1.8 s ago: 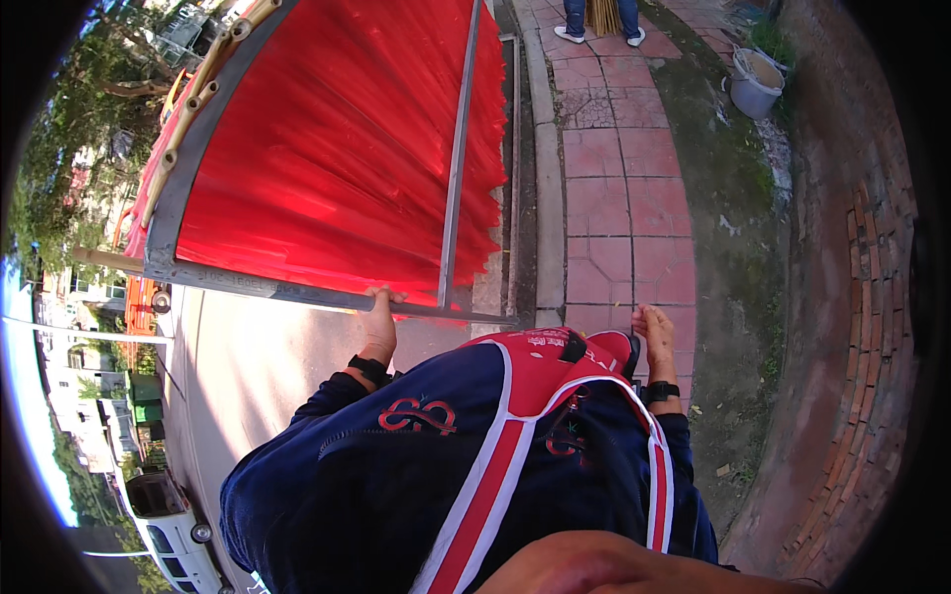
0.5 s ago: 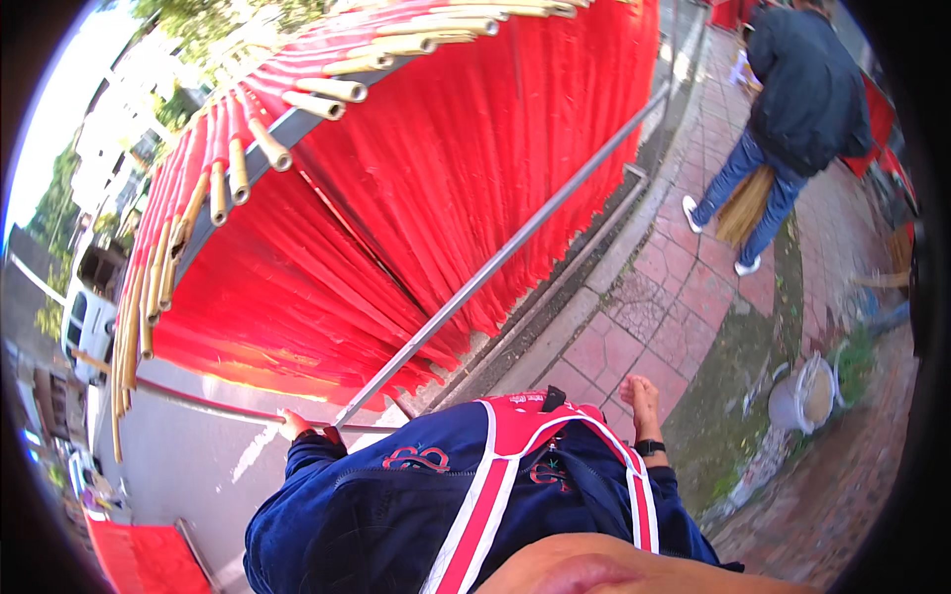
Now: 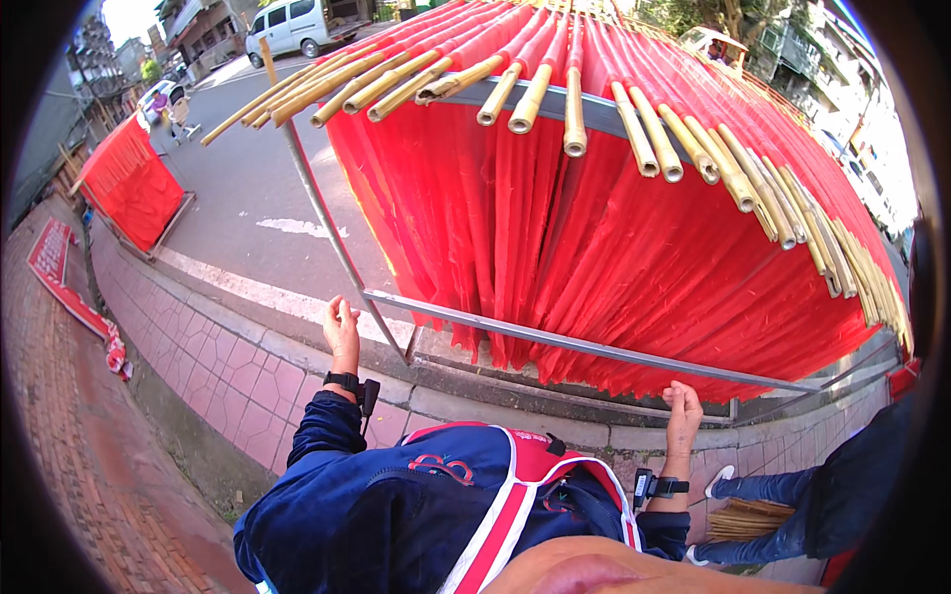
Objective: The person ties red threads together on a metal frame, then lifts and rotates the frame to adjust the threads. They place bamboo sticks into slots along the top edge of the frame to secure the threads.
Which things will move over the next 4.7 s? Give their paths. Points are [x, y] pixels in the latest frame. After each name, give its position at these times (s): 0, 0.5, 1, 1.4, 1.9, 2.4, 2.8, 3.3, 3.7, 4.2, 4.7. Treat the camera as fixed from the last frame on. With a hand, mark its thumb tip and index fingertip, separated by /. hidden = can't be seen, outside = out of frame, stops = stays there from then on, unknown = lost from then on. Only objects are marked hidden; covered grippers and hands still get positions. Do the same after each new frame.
long thin bamboo pole with red threads: [305, 82] [289, 86] [291, 87] [266, 94] [251, 93] [268, 90] [278, 88] stops
tan bamboo pole with red threads: hidden [334, 81] [334, 81] [334, 81] [334, 81] [334, 81] [320, 87] [288, 95] [285, 86] stops
short bamboo pole with red threads: hidden hidden [320, 80] [320, 80] [320, 80] [320, 80] [320, 80] [320, 80] [313, 83] [305, 84] [289, 86]
thick brown bamboo pole with red threads: [468, 76] [468, 76] [468, 76] [468, 76] [468, 76] [468, 76] [468, 76] [468, 76] [468, 76] [468, 76] [402, 77]
left hand: [345, 300]/[341, 294] [235, 163]/[218, 151] [226, 132]/[228, 117] [209, 147]/[202, 133] [270, 125]/[265, 106] [246, 126]/[240, 110] [293, 124]/[277, 104] [285, 133]/[266, 113] [307, 115]/[289, 94] [305, 103]/[291, 86] [298, 100]/[279, 77]
right hand: [677, 391]/[671, 386] [685, 326]/[686, 302] [518, 161]/[489, 118] [514, 143]/[492, 114] [538, 141]/[526, 103] [531, 129]/[524, 102] [536, 129]/[529, 101] [539, 126]/[534, 100] stops

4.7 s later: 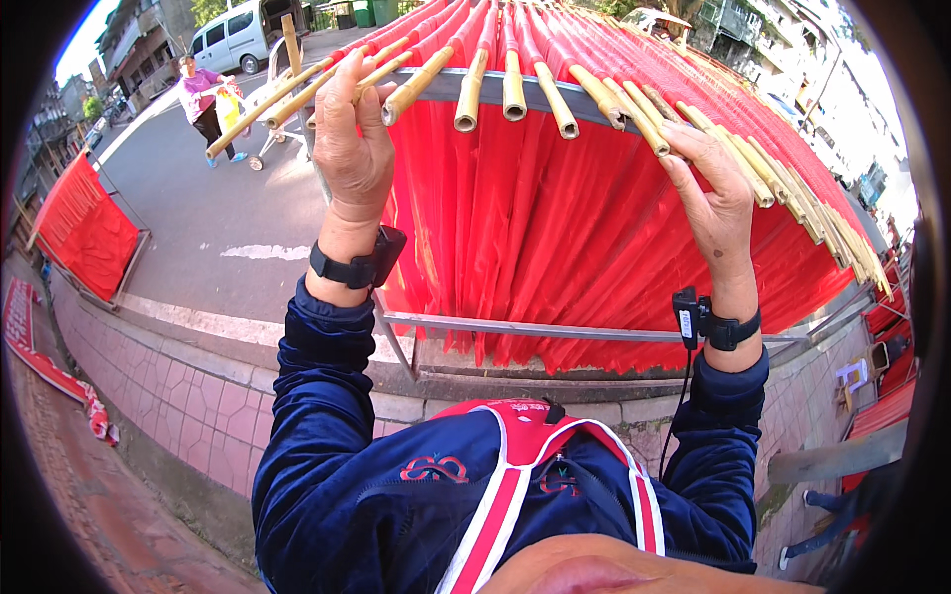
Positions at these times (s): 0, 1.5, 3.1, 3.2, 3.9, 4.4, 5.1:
short bamboo pole with red threads: [385, 70] [449, 63] [449, 63] [449, 63] hidden hidden hidden
pale bamboo pole with red threads: [473, 85] [463, 79] [446, 78] stops
pale bamboo pole with red threads: [513, 82] [513, 82] [497, 77] [498, 77] [539, 93] stops
thin pale bamboo pole with red threads: [554, 97] [554, 97] [526, 90] [527, 91] [586, 87] [578, 85] [574, 85]
left hand: [374, 93]/[359, 58] [487, 143]/[474, 99] [533, 127]/[527, 89] [532, 131]/[524, 92] [604, 114]/[609, 95] [590, 140]/[591, 102] [672, 162]/[686, 146]
right hand: [669, 158]/[668, 135] [661, 158]/[662, 136] [670, 154]/[667, 138] [671, 154]/[668, 138] [674, 156]/[672, 139] [682, 162]/[681, 129] [710, 243]/[718, 211]

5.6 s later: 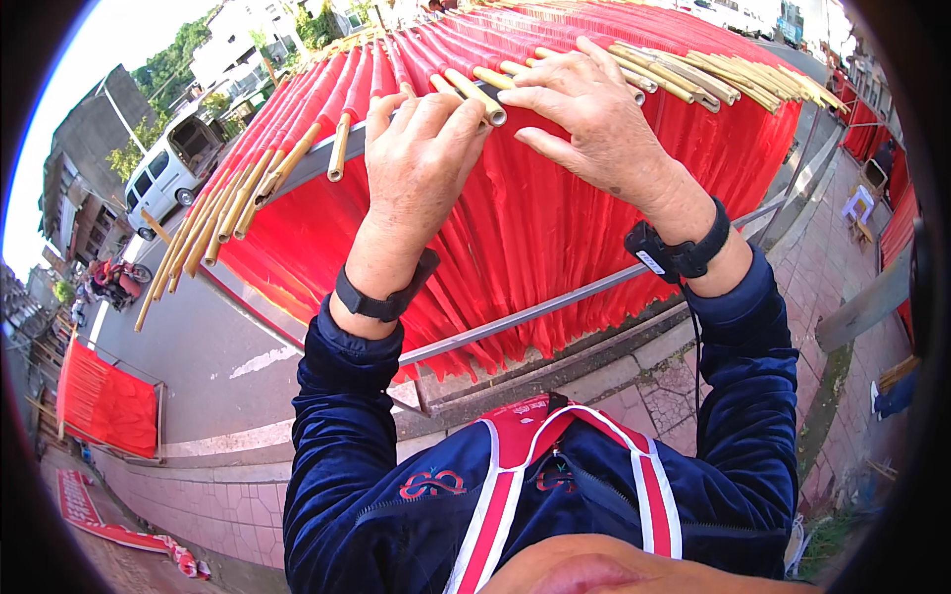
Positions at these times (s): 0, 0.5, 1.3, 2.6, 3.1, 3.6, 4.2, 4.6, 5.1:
left hand: [483, 130]/[487, 103] [459, 129]/[464, 106] [505, 125]/[499, 84] [524, 101]/[523, 79] [513, 75]/[511, 51] [686, 254]/[690, 250] [700, 346]/[703, 344] [743, 420]/[745, 418] [752, 493]/[755, 492]
right hand: [528, 127]/[512, 96] [485, 119]/[481, 105] [578, 88]/[561, 74] [664, 162]/[659, 127] [756, 369]/[755, 362] [681, 568]/[681, 564] outside outside outside

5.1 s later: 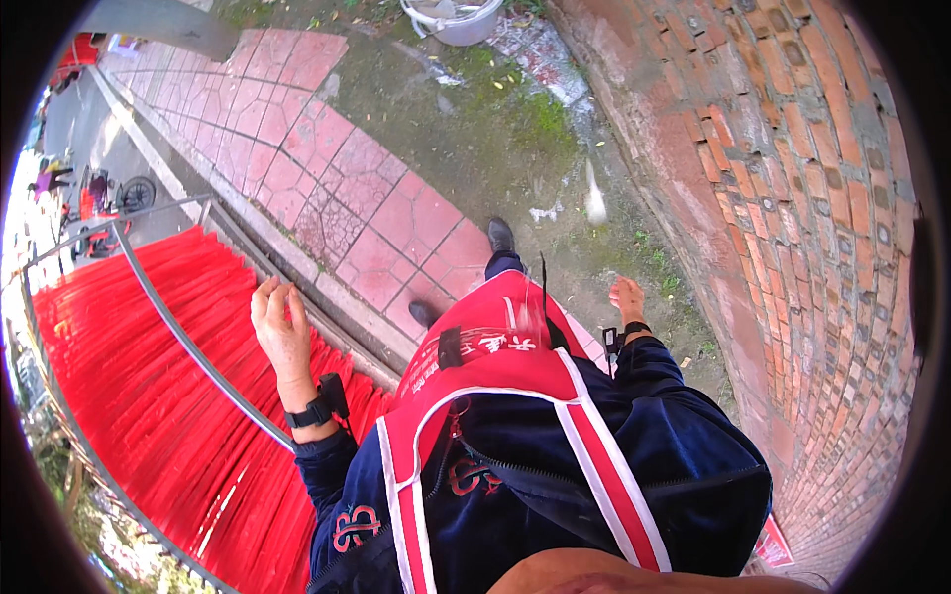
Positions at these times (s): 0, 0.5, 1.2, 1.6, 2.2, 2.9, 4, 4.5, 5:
left hand: [291, 292]/[288, 288] [225, 393]/[209, 390] [218, 593]/outside [197, 572]/[188, 584] [182, 559]/[177, 572] [195, 575]/[186, 576] [188, 562]/[175, 572] outside outside
right hand: [613, 278]/[613, 277] [558, 175]/[557, 174] [120, 471]/[113, 486] [151, 539]/[152, 555] [157, 538]/[157, 551] [154, 536]/[153, 545] [150, 536]/[151, 541] stops

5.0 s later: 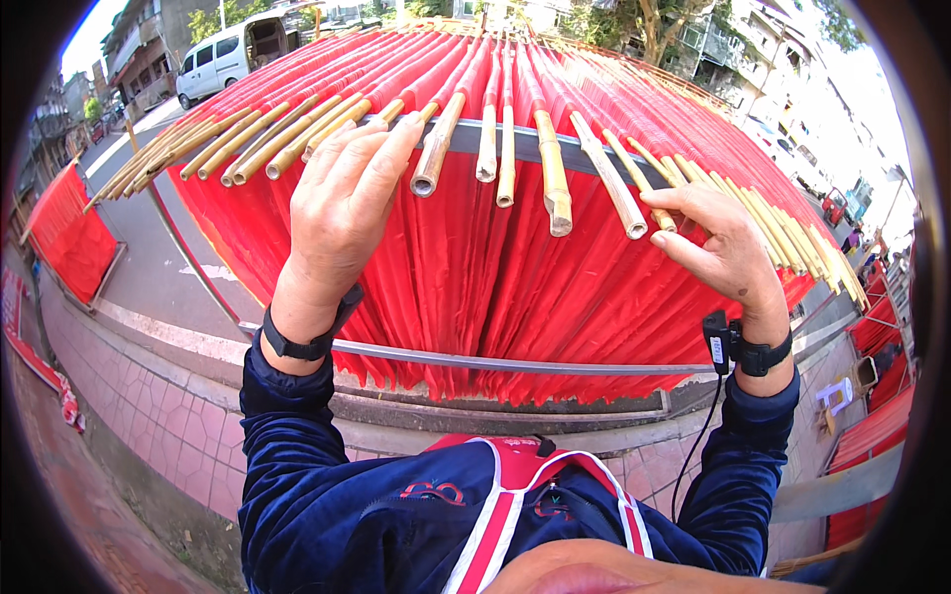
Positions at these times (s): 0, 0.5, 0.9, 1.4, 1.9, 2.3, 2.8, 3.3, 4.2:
left hand: [394, 158]/[410, 119] [386, 156]/[409, 114] [346, 163]/[359, 126] [333, 162]/[331, 128] [396, 269]/[389, 254] [618, 332]/[624, 312] [679, 202]/[690, 189] [669, 191]/[676, 179] [683, 255]/[711, 235]
right hand: [664, 239]/[655, 203] [668, 235]/[654, 197] [665, 237]/[656, 199] [661, 236]/[657, 201] [685, 209]/[690, 173] [761, 284]/[767, 245] [730, 242]/[725, 222] [736, 243]/[728, 219] [739, 239]/[733, 218]

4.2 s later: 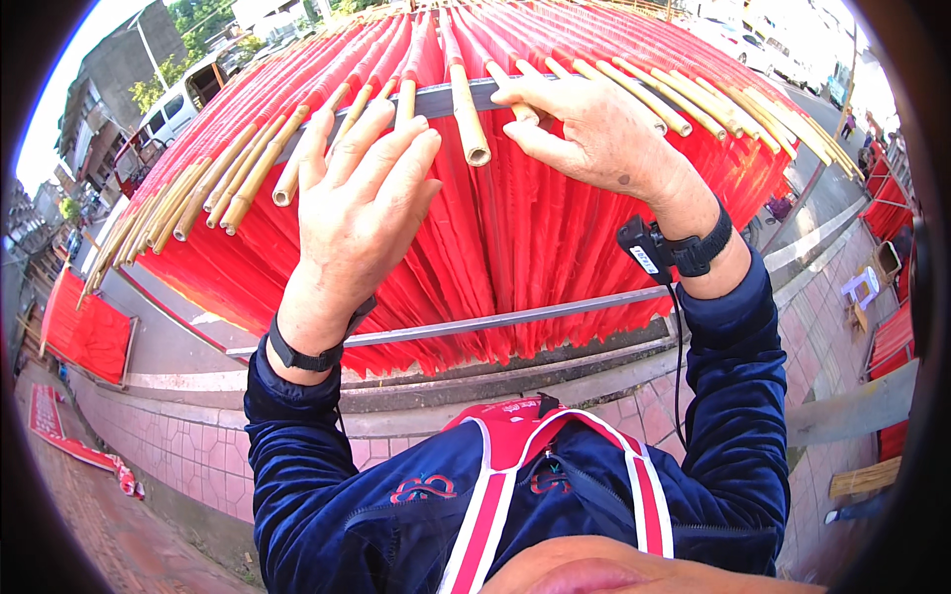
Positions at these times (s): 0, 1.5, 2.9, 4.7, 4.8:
left hand: [425, 179]/[431, 142] [514, 118]/[515, 86] [553, 133]/[572, 106] [598, 115]/[618, 90] [596, 115]/[615, 89]
right hand: [520, 124]/[511, 102] [702, 132]/[696, 115] [699, 142]/[691, 112] stops

